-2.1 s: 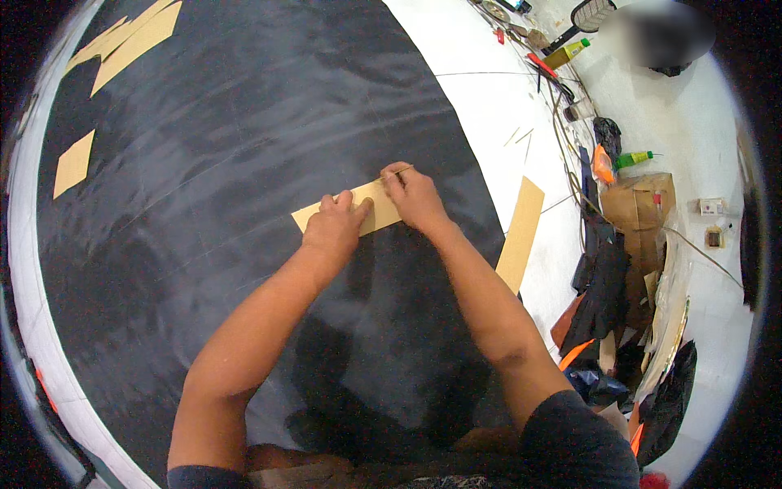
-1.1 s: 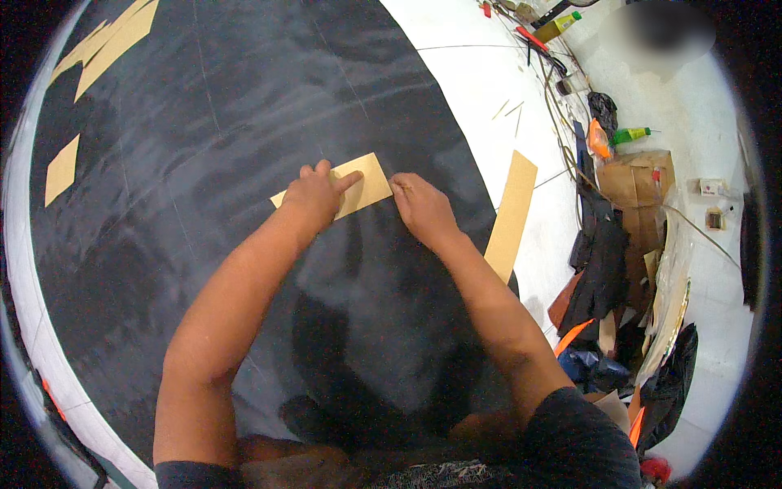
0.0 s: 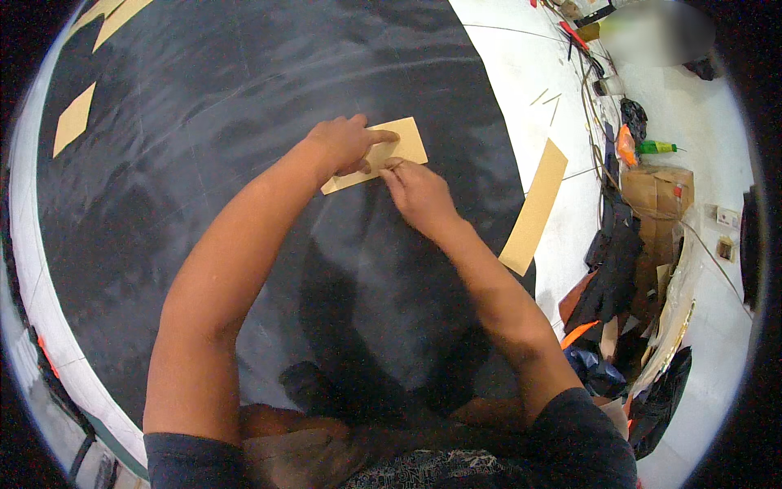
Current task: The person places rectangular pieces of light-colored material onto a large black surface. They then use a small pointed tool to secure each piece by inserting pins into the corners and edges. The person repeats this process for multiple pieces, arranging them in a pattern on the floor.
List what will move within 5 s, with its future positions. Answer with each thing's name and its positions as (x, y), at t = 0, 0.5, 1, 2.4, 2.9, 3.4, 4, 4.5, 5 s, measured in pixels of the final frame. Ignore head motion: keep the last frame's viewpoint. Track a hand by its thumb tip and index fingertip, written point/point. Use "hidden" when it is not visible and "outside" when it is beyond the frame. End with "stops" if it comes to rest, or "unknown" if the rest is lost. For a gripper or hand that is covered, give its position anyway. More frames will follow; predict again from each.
short tan cardboard template: (373, 153) (375, 152) (376, 151) (362, 147) (413, 170) (458, 135) stops
thin pointed marking stick: (391, 166) (363, 176) (347, 180) (518, 189) (455, 212) (477, 160) (480, 169) stops
left hand: (362, 170)/(396, 137) (363, 169)/(398, 138) (364, 171)/(398, 139) (344, 169)/(368, 144) (410, 185)/(390, 161) (460, 185)/(447, 153) (454, 189)/(443, 155) stops
right hand: (385, 172)/(387, 170) (359, 181)/(360, 178) (339, 191)/(338, 186) (517, 186)/(501, 175) (452, 221)/(450, 203) (476, 165)/(480, 146) stops

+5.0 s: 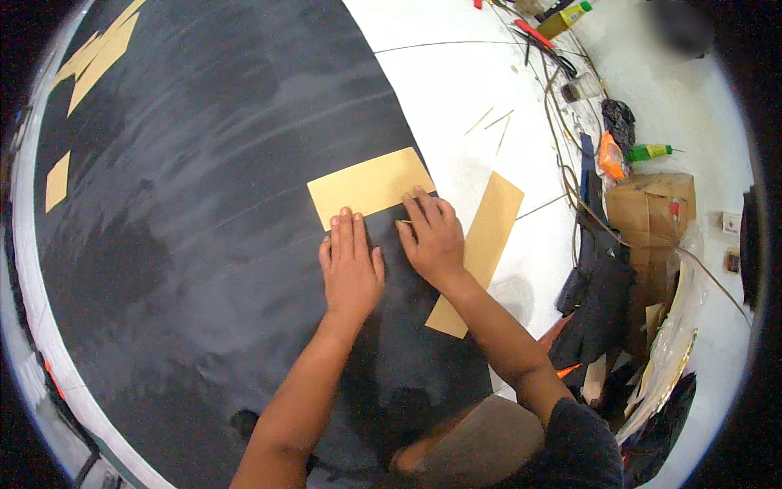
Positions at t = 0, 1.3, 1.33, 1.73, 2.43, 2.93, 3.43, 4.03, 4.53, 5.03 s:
thin pointed marking stick: (404, 221) (412, 219) (412, 219) (413, 220) (405, 223) (405, 223) (370, 159) (329, 164) (354, 161) (397, 145)
left hand: (375, 250)/(355, 215) (381, 248)/(362, 214) (381, 248)/(361, 214) (382, 247)/(361, 213) (372, 213)/(369, 197) (370, 208)/(372, 183) (372, 209)/(374, 183) (373, 212)/(367, 189) (371, 210)/(370, 185) (373, 206)/(375, 182)
right hand: (403, 224)/(409, 198) (408, 220)/(413, 194) (408, 221)/(413, 194) (408, 221)/(413, 194) (402, 225)/(408, 198) (402, 227)/(408, 199) (381, 146)/(371, 148) (321, 173)/(320, 168) (351, 166)/(350, 164) (391, 150)/(392, 147)

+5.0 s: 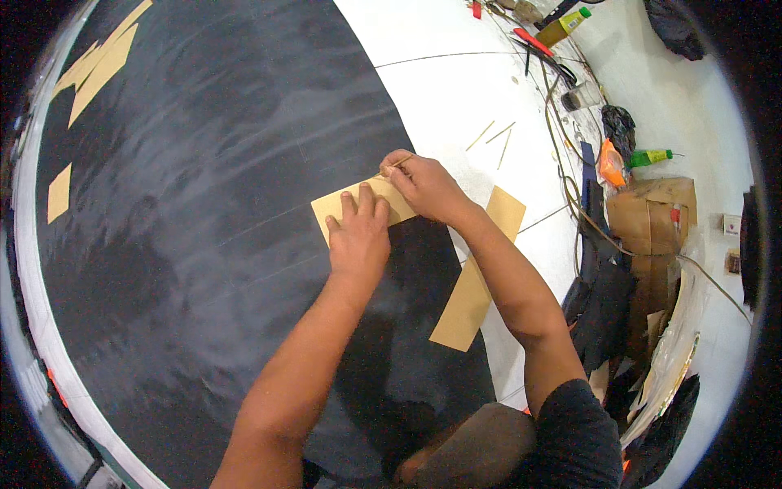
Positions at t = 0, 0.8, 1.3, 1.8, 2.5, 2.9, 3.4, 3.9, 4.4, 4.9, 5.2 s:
short tan cardboard template: (368, 204) (375, 199) (374, 201) (373, 200) (373, 199) (341, 315) (342, 323) (347, 323) (368, 216) (377, 203) (374, 203)
thin pointed marking stick: (398, 161) (431, 157) (429, 174) (443, 195) (465, 181) (454, 253) (412, 338) hidden hidden hidden hidden
left hand: (376, 223)/(377, 198) (370, 226)/(397, 184) (371, 226)/(397, 184) (369, 228)/(394, 184) (366, 224)/(389, 183) (345, 328)/(341, 290) (184, 351)/(179, 328) (319, 339)/(315, 320) (292, 250)/(289, 239) (324, 234)/(317, 215) (325, 236)/(317, 217)
right hand: (393, 167)/(393, 164) (425, 159)/(424, 157) (426, 176)/(423, 172) (439, 199)/(435, 191) (455, 185)/(449, 182) (453, 263)/(443, 258) (413, 343)/(414, 331) (362, 341)/(365, 315) (370, 238)/(388, 210) (380, 227)/(395, 200) (379, 228)/(392, 201)

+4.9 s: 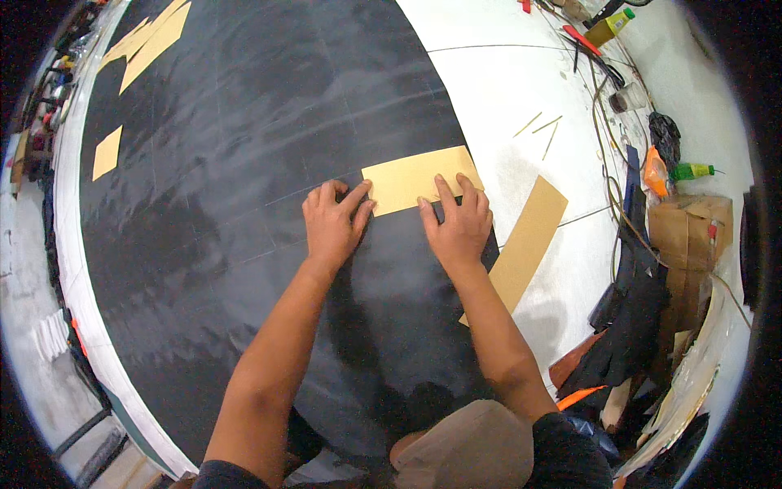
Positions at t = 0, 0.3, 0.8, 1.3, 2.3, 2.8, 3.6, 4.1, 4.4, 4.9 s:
left hand: (369, 205)/(364, 185) (370, 206)/(364, 187) (370, 208)/(362, 188) (368, 207)/(361, 188) (361, 209)/(355, 188) (362, 208)/(356, 189) (366, 205)/(361, 186) (371, 204)/(385, 181) (389, 205)/(401, 190) (389, 198)/(417, 185)
right hand: (424, 203)/(440, 179) (423, 205)/(438, 180) (425, 205)/(437, 181) (422, 206)/(436, 182) (419, 206)/(433, 181) (420, 205)/(436, 179) (423, 206)/(437, 181) (422, 206)/(437, 182) (423, 205)/(436, 182) (434, 197)/(427, 201)

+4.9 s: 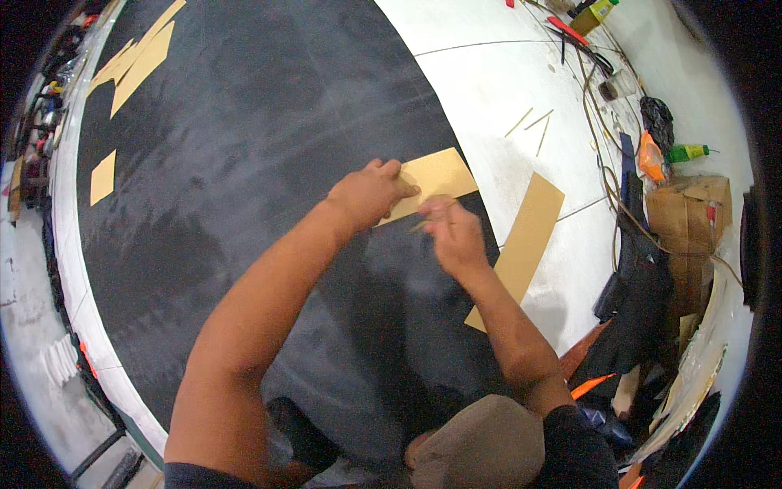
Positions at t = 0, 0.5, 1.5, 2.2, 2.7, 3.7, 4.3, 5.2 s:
short tan cardboard template: (419, 185) (421, 185) (420, 186) (422, 186) (372, 341) (337, 395) stops
long tan cardboard template: (523, 251) (523, 251) (523, 251) (523, 251) (514, 256) (282, 275) (273, 237) (271, 239)
thin pointed marking stick: (420, 225) (393, 221) (486, 189) (413, 215) (506, 304) hidden (321, 244) (324, 242)
left hand: (387, 206)/(414, 191) (382, 212)/(415, 189) (376, 216)/(417, 189) (373, 212)/(412, 187) (360, 381)/(368, 350) (295, 331)/(277, 290) (280, 292)/(255, 255) (280, 297)/(256, 264)
right hand: (432, 203)/(425, 207) (389, 225)/(389, 220) (483, 186)/(485, 185) (419, 221)/(418, 211) (477, 315)/(495, 306) (338, 281)/(338, 262) (321, 273)/(315, 248) (329, 270)/(319, 243)

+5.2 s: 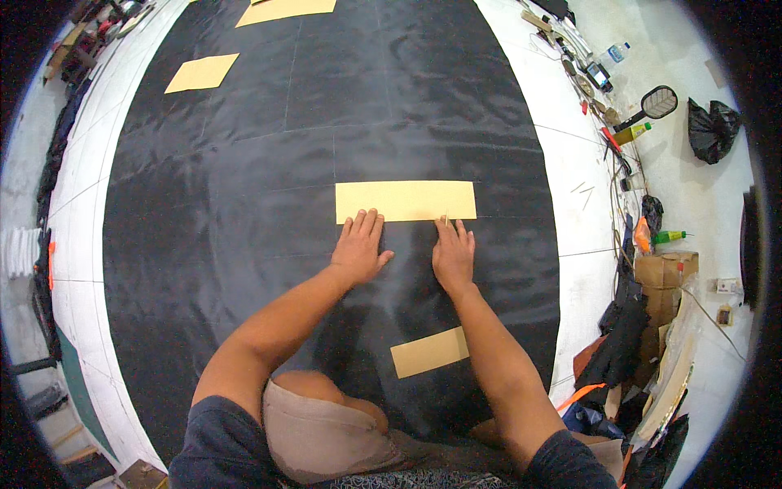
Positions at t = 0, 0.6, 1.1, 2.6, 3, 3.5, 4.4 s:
short tan cardboard template: (431, 352) (431, 352) (431, 352) (431, 352) (431, 352) (522, 250) (506, 202)
thin pointed marking stick: (446, 220) (445, 225) (448, 226) (448, 225) (421, 259) hidden hidden
left hand: (391, 253)/(380, 216) (347, 229)/(345, 208) (340, 227)/(342, 210) (334, 213)/(332, 195) (328, 213)/(327, 194) stops
right hand: (439, 244)/(441, 220) (437, 246)/(438, 223) (438, 244)/(439, 226) (438, 246)/(439, 223) (420, 300)/(419, 277) (503, 261)/(513, 247) (493, 213)/(491, 201)

